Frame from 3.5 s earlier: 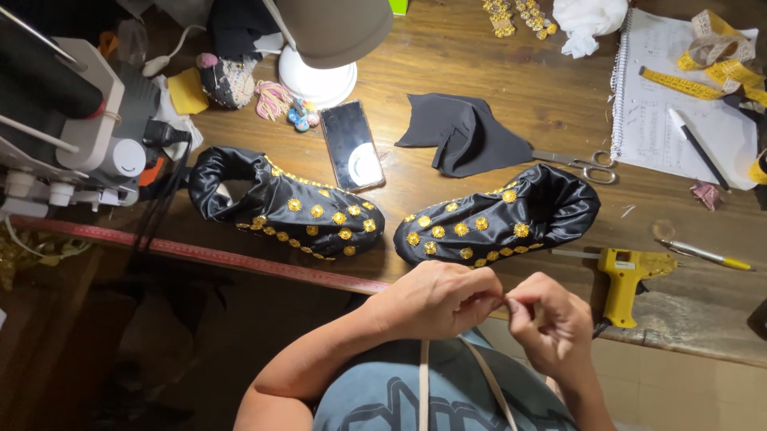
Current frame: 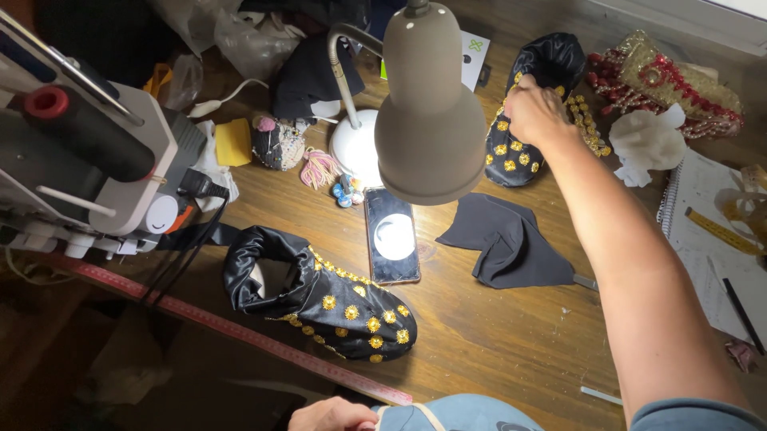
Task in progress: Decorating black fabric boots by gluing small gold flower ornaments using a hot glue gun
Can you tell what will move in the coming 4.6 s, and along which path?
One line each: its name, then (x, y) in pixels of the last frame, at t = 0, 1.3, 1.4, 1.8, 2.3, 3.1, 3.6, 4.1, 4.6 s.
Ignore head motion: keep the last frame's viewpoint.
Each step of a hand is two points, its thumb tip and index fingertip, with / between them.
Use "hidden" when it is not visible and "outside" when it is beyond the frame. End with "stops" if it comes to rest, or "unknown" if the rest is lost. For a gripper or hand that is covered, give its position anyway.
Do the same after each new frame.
black satin boot with gold flower ornaments: (532, 110) (536, 108) (536, 108) (536, 108) (536, 108) (571, 252) (556, 423) (492, 425) (469, 403)
left hand: (377, 424)/(373, 430) (401, 395)/(412, 407) (377, 394)/(378, 393) (363, 380)/(366, 381) (367, 369)/(369, 363) (461, 393)/(473, 349) outside (465, 396)/(454, 410) (460, 393)/(431, 367)
right hand: (521, 126)/(511, 115) (511, 162)/(515, 158) (512, 142)/(518, 133) (520, 157)/(509, 151) (511, 220)/(500, 257) (635, 310)/(625, 302) (599, 369)/(575, 367) (522, 390)/(518, 374) (489, 368)/(488, 368)

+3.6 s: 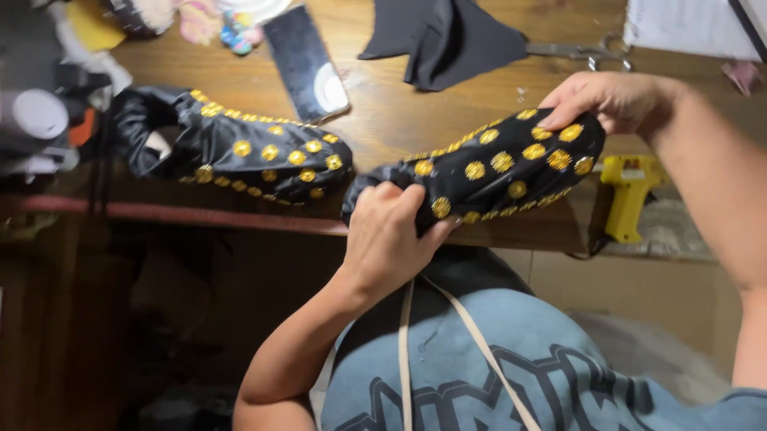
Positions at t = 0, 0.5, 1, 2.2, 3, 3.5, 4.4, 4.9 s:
black satin boot with gold flower ornaments: (479, 177) (394, 188) (374, 179) (399, 160) (399, 174) (403, 170) (413, 167) (396, 159)
left hand: (457, 223)/(414, 217) (391, 188)/(384, 205) (380, 183)/(345, 167) (406, 160)/(406, 158) (405, 163)/(405, 161) (400, 164)/(404, 167) (403, 143)/(401, 153) (372, 195)/(360, 167)
right hand: (547, 127)/(526, 140) (440, 157)/(427, 139) (412, 154)/(411, 155) (599, 168)/(600, 170) (426, 150)/(439, 146) (432, 121)/(437, 127) (432, 183)/(439, 186) (634, 270)/(630, 278)

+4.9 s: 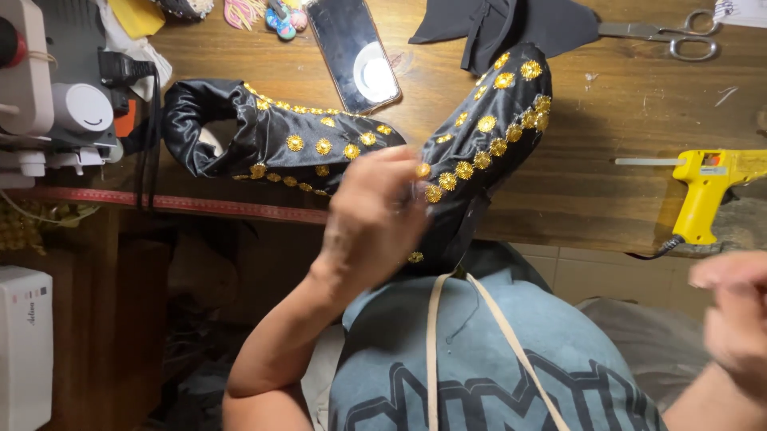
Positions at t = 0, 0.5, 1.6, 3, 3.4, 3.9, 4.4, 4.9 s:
black satin boot with gold flower ornaments: (472, 158) (477, 148) (465, 164) (455, 137) (445, 142) (439, 142) (435, 144) (443, 141)
left hand: (441, 195)/(433, 167) (489, 160)/(521, 150) (449, 322)/(440, 295) (502, 196)/(484, 142) (504, 186)/(490, 130) (480, 162)/(485, 123) (479, 163)/(485, 122) (500, 182)/(485, 118)
right hand: (715, 274)/(709, 282) (619, 275)/(626, 276) (444, 323)/(436, 337) (519, 106)/(501, 97) (495, 105)/(516, 116) (528, 89)/(517, 82) (502, 97)/(513, 95) (543, 120)/(530, 104)

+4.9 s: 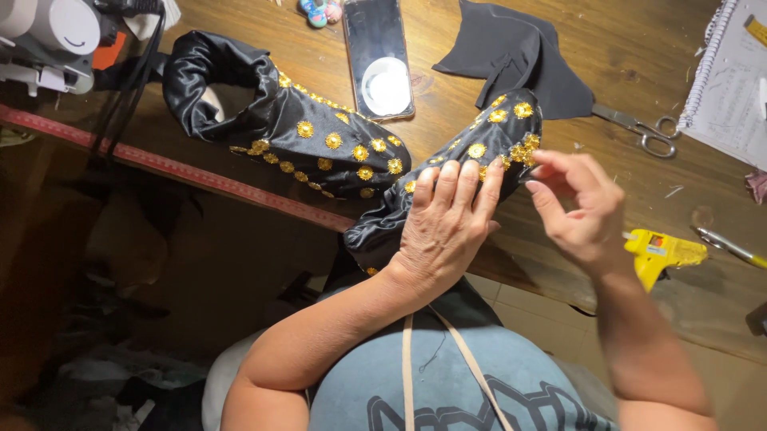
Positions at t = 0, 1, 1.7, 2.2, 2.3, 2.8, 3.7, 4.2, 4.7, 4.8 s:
left hand: (492, 222)/(499, 160) (475, 227)/(485, 161) (475, 231)/(477, 154) (474, 223)/(477, 152) (475, 211)/(475, 146) (488, 254)/(529, 190) (533, 299)/(551, 264) (512, 271)/(512, 278) (299, 293)/(313, 296) (309, 269)/(326, 267)
right hand: (545, 175)/(538, 158) (520, 168)/(520, 168) (511, 163)/(520, 158) (523, 162)/(517, 175) (522, 166)/(518, 174) (524, 341)/(526, 356) (655, 336)/(571, 279) (567, 355)/(537, 288) (501, 125)/(504, 111) (498, 123)/(500, 114)

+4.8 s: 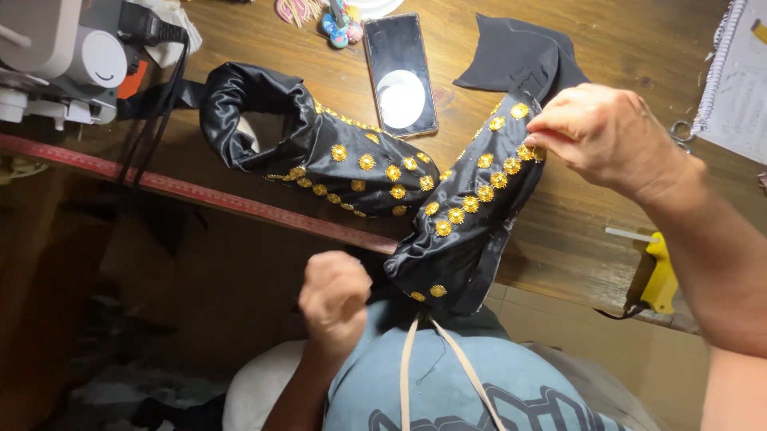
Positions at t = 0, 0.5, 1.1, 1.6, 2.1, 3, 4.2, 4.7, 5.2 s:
black satin boot with gold flower ornaments: (472, 204) (476, 184) (479, 186) (479, 189) (480, 188) (476, 191) (482, 193) (493, 208) (503, 207)
left hand: (353, 294)/(373, 292) (538, 240)/(534, 157) (524, 244)/(538, 160) (523, 244)/(538, 162) (523, 244)/(540, 160) (528, 241)/(540, 162) (538, 224)/(510, 135) (472, 179)/(453, 185) (484, 242)/(458, 259)
right hand: (529, 142)/(530, 133) (529, 136)/(529, 133) (532, 133)/(533, 129) (531, 134)/(541, 138) (548, 120)/(545, 116) (532, 148)/(513, 147) (580, 129)/(588, 120) (537, 245)/(540, 233) (553, 225)/(584, 193)

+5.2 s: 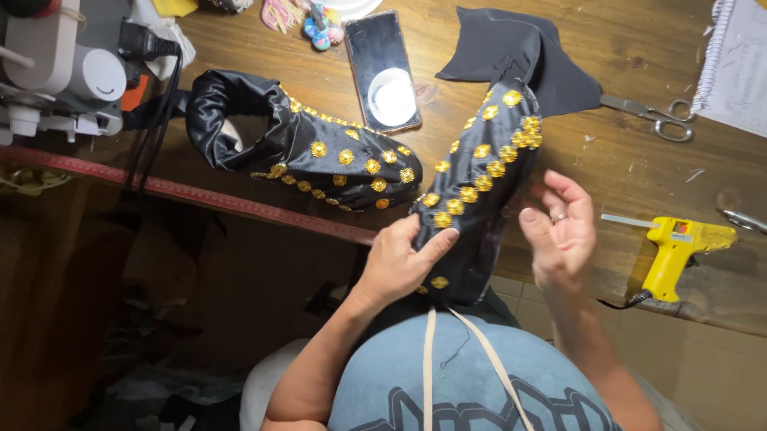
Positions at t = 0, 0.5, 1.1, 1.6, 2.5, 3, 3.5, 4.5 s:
black satin boot with gold flower ornaments: (475, 194) (497, 210) (518, 208) (506, 208) (497, 214) (499, 216) (512, 214) (512, 214)
left hand: (455, 229)/(433, 248) (482, 272)/(463, 261) (509, 254)/(477, 241) (475, 223)/(475, 198) (480, 232)/(472, 169) (479, 231)/(479, 176) (448, 213)/(458, 189) (298, 266)/(279, 274)
right hand: (529, 210)/(560, 176) (562, 228)/(580, 212) (600, 206)/(604, 216) (547, 188)/(553, 186) (493, 209)/(500, 210) (503, 204)/(509, 200) (699, 290)/(699, 293) (524, 216)/(529, 205)

